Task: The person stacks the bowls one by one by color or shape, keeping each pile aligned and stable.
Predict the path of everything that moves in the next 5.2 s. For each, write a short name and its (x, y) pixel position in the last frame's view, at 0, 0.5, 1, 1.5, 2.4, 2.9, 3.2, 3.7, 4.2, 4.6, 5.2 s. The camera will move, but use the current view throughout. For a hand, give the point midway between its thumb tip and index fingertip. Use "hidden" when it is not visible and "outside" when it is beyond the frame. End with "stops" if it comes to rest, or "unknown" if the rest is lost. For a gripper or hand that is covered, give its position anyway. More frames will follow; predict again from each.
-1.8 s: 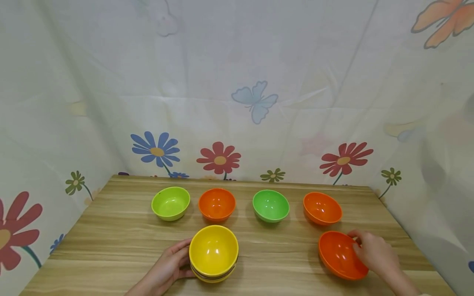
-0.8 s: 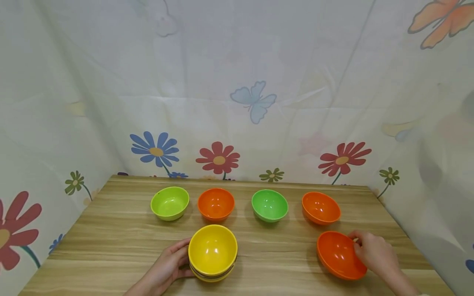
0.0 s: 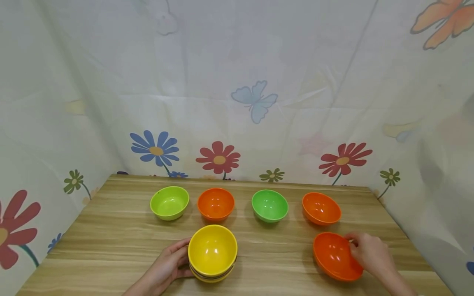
orange plastic bowl: (338, 257) (330, 256) (318, 251) (303, 245) (275, 234) (263, 229) (253, 227) (238, 227) (222, 234) (217, 242) (213, 245)
right hand: (348, 239) (339, 236) (327, 230) (312, 225) (284, 213) (273, 206) (264, 203) (248, 202) (235, 208) (230, 213) (228, 217)

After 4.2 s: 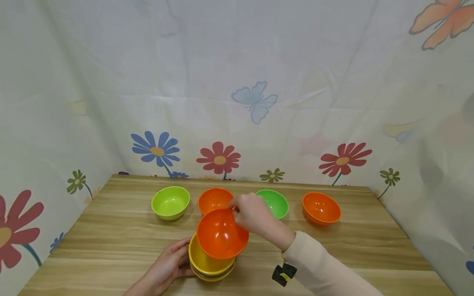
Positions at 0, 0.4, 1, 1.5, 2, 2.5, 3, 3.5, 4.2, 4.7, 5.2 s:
orange plastic bowl: (222, 234) (217, 241) (214, 245) stops
right hand: (235, 208) (230, 213) (228, 216) (227, 219) (227, 219) (227, 219) (227, 218) (228, 215) (239, 215) (239, 224) (238, 228)

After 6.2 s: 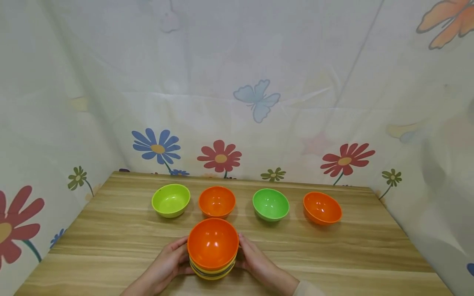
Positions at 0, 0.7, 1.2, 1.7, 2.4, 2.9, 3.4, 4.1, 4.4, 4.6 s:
left hand: (201, 235) (184, 225) (163, 211) (155, 201) (158, 197) (162, 198) stops

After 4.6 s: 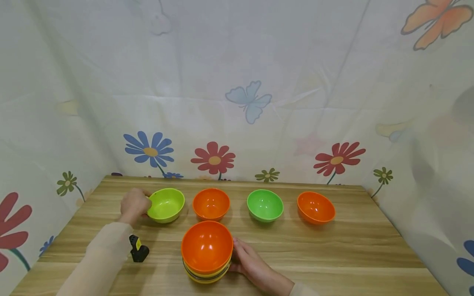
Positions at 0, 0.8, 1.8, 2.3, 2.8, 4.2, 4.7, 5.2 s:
lime green plastic bowl: (166, 206) (166, 210) (163, 220) (163, 218) (167, 217) (201, 229) (206, 239) (207, 241)
left hand: (155, 198) (158, 198) (158, 201) (161, 198) (165, 195) (203, 203) (208, 213) (207, 215)

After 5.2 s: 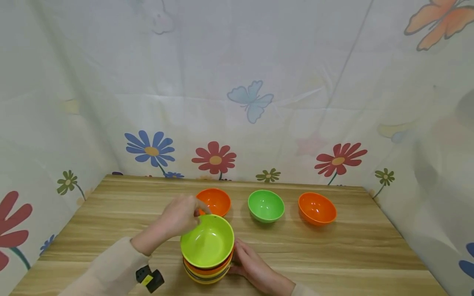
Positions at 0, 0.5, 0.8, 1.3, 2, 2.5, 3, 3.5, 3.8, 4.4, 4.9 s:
left hand: (208, 215) (208, 217) (208, 217) (209, 217) (210, 218) (210, 218) (211, 219) (212, 218) (211, 213) (203, 199) (200, 196)

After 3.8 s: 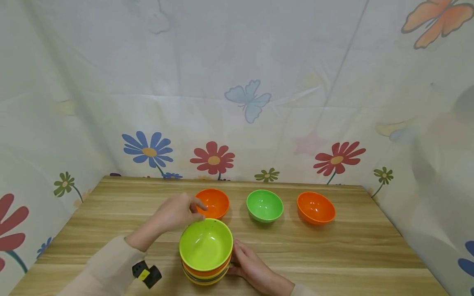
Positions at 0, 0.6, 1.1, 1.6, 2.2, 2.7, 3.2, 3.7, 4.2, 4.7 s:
orange plastic bowl: (212, 204) (212, 204) (212, 204) (212, 204) (212, 204) (211, 205) (211, 204) (210, 205) (208, 207) (202, 206)
left hand: (210, 214) (202, 199) (198, 196) (199, 193) (200, 196) (202, 200) (203, 202) (202, 200) (199, 201) (194, 198)

